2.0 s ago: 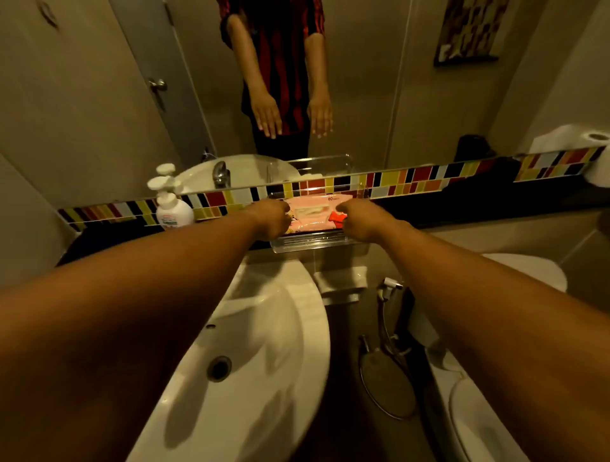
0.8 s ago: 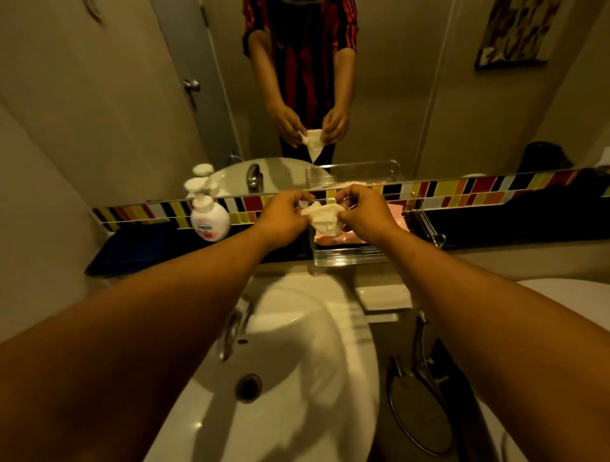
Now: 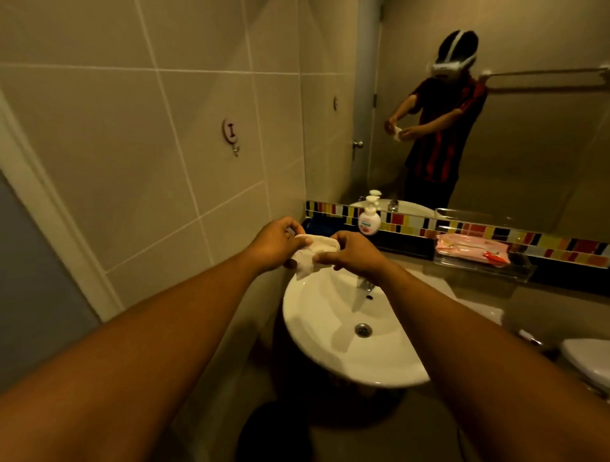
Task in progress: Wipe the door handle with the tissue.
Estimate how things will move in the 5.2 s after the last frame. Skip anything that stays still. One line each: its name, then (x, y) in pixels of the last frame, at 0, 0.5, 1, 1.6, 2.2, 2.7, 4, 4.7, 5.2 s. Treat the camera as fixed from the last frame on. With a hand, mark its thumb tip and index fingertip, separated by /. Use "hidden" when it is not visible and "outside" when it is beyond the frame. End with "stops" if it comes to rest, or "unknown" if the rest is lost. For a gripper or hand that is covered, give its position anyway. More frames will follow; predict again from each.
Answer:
white tissue: (311, 253) (292, 250) (253, 272) (156, 326) (110, 394) (95, 389) (86, 383) (74, 387) (73, 387)
left hand: (309, 237)/(305, 236) (277, 246)/(273, 243) (239, 255)/(236, 264) (122, 319)/(124, 334) (69, 406)/(68, 415) (44, 399)/(47, 413) (52, 391)/(62, 386) outside/(1, 296) outside/(1, 291)
right hand: (316, 259)/(324, 248) (316, 233)/(311, 225) (274, 248)/(270, 253) (193, 293)/(194, 300) (128, 357)/(145, 356) (114, 355)/(129, 350) (93, 370)/(96, 361) (65, 389)/(70, 370) (68, 389)/(73, 370)

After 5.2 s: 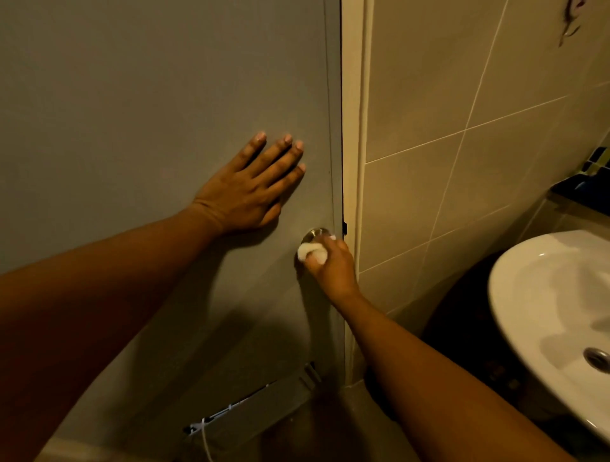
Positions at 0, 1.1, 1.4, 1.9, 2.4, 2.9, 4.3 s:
white tissue: (312, 251) (307, 255) (320, 246) (314, 255) (335, 256) (324, 244) (331, 249)
left hand: (284, 194)/(300, 152) (283, 195)/(299, 154) (283, 195)/(298, 154) (283, 210)/(295, 174) (345, 250)/(336, 238) (327, 244)/(316, 244) (335, 250)/(324, 241)
right hand: (309, 252)/(313, 238) (304, 263)/(304, 248) (310, 245)/(322, 239) (309, 264)/(309, 244) (347, 269)/(365, 223) (351, 193)/(338, 146) (362, 239)/(354, 207)

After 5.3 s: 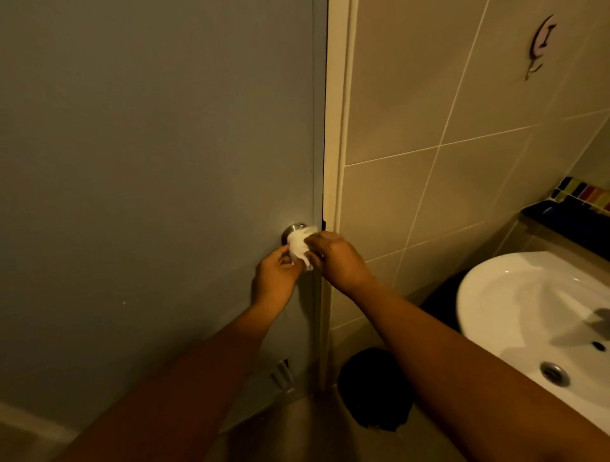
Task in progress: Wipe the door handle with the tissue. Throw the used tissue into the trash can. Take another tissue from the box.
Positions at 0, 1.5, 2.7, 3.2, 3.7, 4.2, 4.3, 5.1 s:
white tissue: (301, 245) (382, 351) (371, 394) (371, 394) (371, 394) hidden hidden hidden
left hand: (303, 260)/(293, 247) (379, 336)/(379, 334) (373, 355)/(372, 355) (397, 306)/(393, 298) (537, 238)/(527, 218) outside outside outside
right hand: (308, 254)/(306, 242) (405, 352)/(401, 353) (396, 367)/(398, 357) (441, 344)/(445, 328) outside outside outside outside

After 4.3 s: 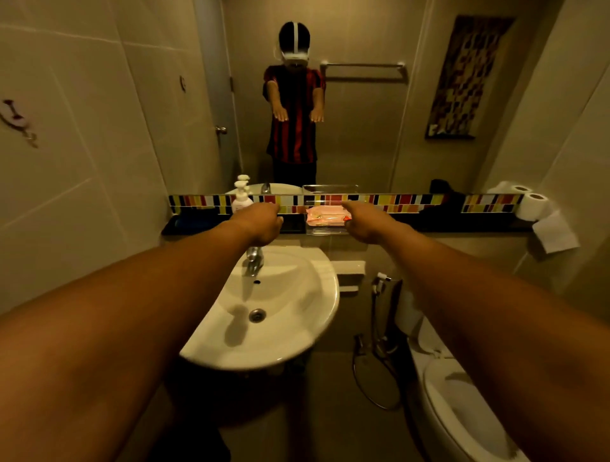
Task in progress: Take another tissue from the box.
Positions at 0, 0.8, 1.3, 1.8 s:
left hand: (280, 218)/(277, 216) (322, 214)/(320, 208) (326, 208)/(324, 208) (325, 216)/(323, 215)
right hand: (347, 225)/(341, 203) (341, 215)/(340, 207) (340, 211)/(340, 211) (340, 220)/(340, 219)

